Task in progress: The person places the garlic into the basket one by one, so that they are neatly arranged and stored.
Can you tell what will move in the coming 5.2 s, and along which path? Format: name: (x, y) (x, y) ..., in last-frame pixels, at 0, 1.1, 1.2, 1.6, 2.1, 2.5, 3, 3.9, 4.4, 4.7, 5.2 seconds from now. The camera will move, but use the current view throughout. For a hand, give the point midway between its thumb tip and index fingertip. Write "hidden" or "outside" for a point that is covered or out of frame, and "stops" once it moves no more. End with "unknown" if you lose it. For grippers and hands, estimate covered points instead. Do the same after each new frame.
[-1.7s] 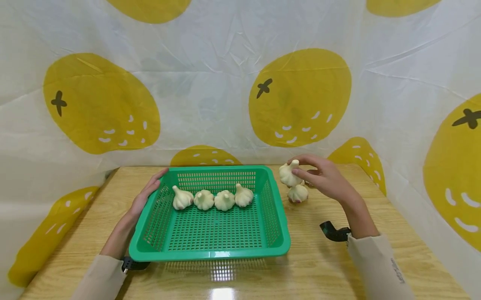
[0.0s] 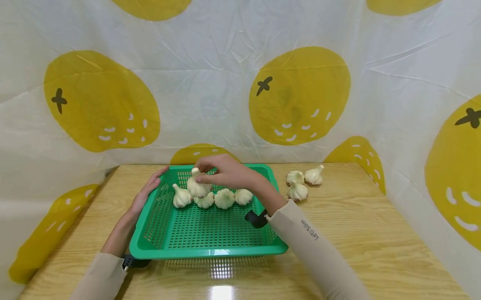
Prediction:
white garlic bulb: (199, 185) (176, 203) (176, 206) (177, 211) (178, 215) stops
right hand: (199, 179) (173, 198) (172, 200) (174, 206) (176, 210) (176, 212) (177, 211) (176, 208) (176, 207) (176, 205) (177, 193)

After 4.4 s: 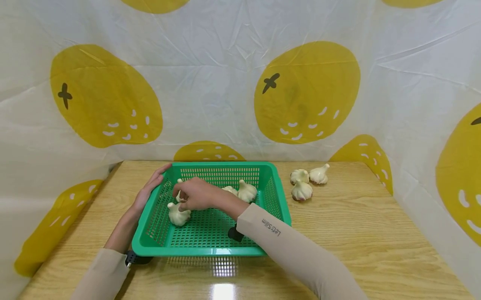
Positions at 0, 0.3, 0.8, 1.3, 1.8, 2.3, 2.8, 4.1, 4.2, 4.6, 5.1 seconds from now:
right hand: (179, 204) (180, 202) (181, 190) (188, 179) (220, 162) (265, 153) (303, 152) (333, 157) (333, 159) (329, 165) (325, 168)

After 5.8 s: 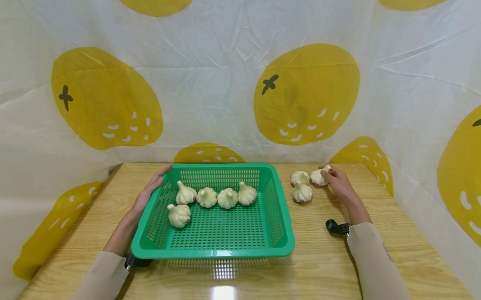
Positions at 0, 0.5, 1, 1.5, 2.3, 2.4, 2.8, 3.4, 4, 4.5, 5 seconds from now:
white garlic bulb: (319, 177) (324, 174) (324, 168) (324, 163) (321, 156) (321, 156) (318, 157) (316, 157) (317, 156) (315, 157) (312, 158)
right hand: (326, 169) (331, 166) (330, 160) (330, 154) (326, 148) (325, 149) (323, 149) (321, 150) (321, 150) (320, 150) (316, 151)

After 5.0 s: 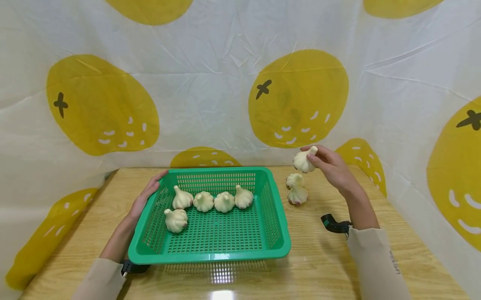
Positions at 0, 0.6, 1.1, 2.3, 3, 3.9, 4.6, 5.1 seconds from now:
white garlic bulb: (304, 161) (298, 163) (293, 165) (269, 170) (243, 170) (213, 183) (203, 199) (200, 210)
right hand: (310, 154) (304, 156) (298, 159) (272, 162) (248, 168) (211, 179) (200, 195) (197, 209)

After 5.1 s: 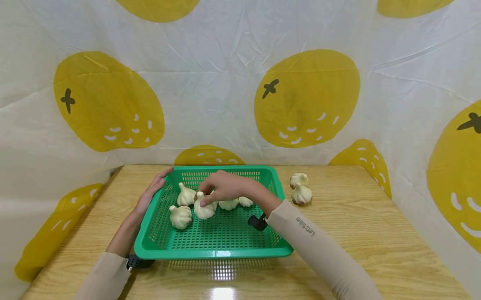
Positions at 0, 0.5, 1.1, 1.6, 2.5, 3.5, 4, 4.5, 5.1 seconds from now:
white garlic bulb: (205, 208) (204, 213) (206, 215) (205, 214) (204, 215) (204, 217) stops

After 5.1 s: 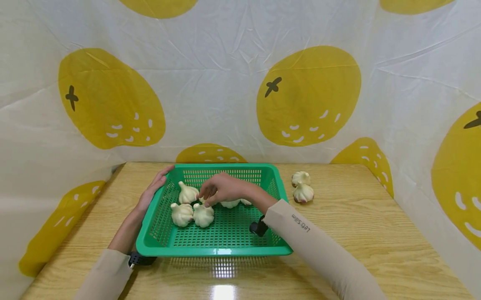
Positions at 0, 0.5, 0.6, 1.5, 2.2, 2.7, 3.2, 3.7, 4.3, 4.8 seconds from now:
right hand: (206, 204) (206, 198) (206, 196) (260, 169) (298, 172) (301, 175) (302, 179) (302, 183) (305, 188) (307, 189)

